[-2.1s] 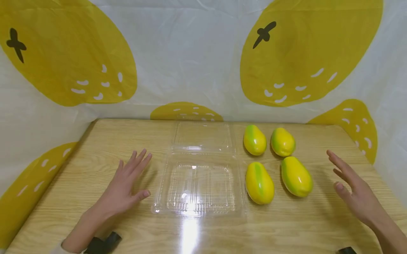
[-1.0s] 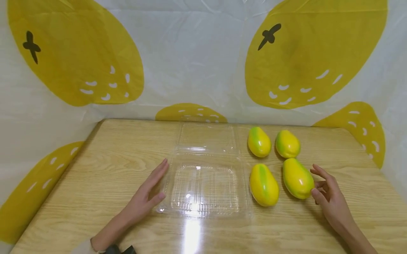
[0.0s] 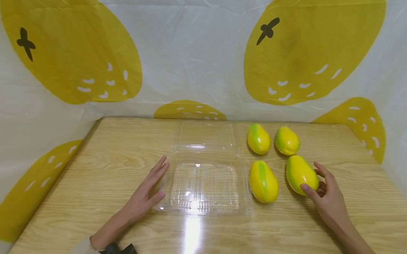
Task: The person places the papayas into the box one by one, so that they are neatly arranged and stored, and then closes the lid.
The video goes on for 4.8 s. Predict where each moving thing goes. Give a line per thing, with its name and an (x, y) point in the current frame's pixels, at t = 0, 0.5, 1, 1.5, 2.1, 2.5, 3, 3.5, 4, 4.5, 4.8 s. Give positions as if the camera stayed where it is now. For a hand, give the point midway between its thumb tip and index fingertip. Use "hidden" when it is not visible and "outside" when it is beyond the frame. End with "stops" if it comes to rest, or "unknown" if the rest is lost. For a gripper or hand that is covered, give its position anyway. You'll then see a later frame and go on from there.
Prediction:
yellow-green papaya: (301, 175) (302, 175) (302, 174) (306, 174) (312, 165) (307, 153) (292, 149) (271, 143) (251, 139) (229, 137) (217, 138)
right hand: (314, 174) (314, 173) (316, 172) (323, 172) (330, 168) (324, 161) (310, 156) (287, 150) (266, 145) (244, 141) (231, 142)

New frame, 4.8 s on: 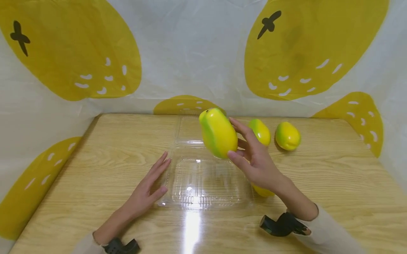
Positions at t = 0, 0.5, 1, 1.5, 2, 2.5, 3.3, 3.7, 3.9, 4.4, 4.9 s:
yellow-green papaya: (218, 133) (206, 139) (197, 145) (194, 150) (191, 155) (190, 156) (188, 159) stops
left hand: (173, 174) (172, 175) (173, 176) (172, 176) (172, 175) (171, 174) (170, 182) stops
right hand: (232, 137) (219, 142) (210, 146) (204, 152) (202, 155) (199, 157) (197, 160) (197, 159) (198, 159) stops

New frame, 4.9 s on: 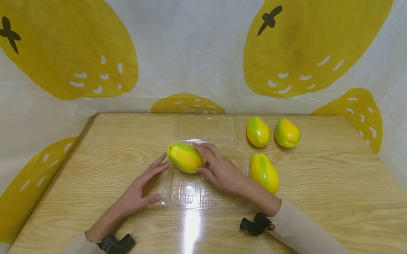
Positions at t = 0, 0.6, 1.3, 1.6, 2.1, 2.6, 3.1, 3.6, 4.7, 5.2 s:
right hand: (199, 157) (207, 154) (241, 154) (258, 154) (274, 157) (279, 163) (273, 167) stops

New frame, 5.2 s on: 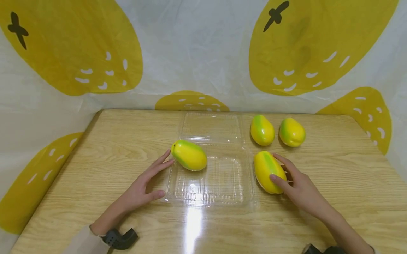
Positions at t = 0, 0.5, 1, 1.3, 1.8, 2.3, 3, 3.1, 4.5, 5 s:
yellow-green papaya: (270, 172) (276, 167) (285, 159) (283, 152) (270, 140) (259, 137) (241, 136) (238, 138) (223, 155) (223, 156)
right hand: (277, 165) (285, 160) (294, 155) (294, 149) (282, 139) (269, 138) (251, 140) (247, 141) (229, 159) (229, 160)

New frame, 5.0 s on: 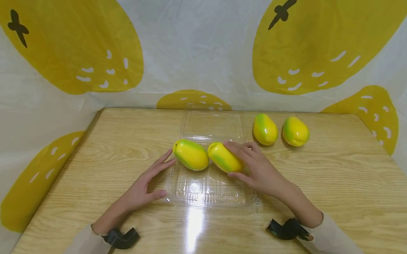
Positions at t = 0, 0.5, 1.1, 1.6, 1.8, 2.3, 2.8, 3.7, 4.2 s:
right hand: (231, 161) (231, 161) (231, 161) (231, 161) (232, 161) (232, 161) (238, 153) (265, 127) (286, 120)

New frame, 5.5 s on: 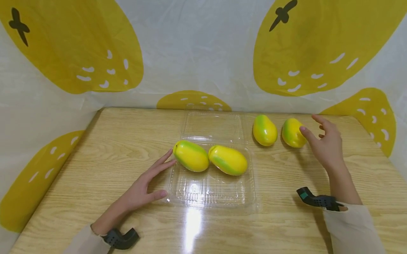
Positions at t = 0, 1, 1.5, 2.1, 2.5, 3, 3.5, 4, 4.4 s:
yellow-green papaya: (294, 133) (294, 133) (294, 131) (294, 131) (294, 130) (300, 125) (302, 114) (295, 108) (284, 110)
right hand: (314, 120) (309, 125) (307, 127) (307, 128) (307, 128) (312, 123) (316, 115) (310, 111) (298, 114)

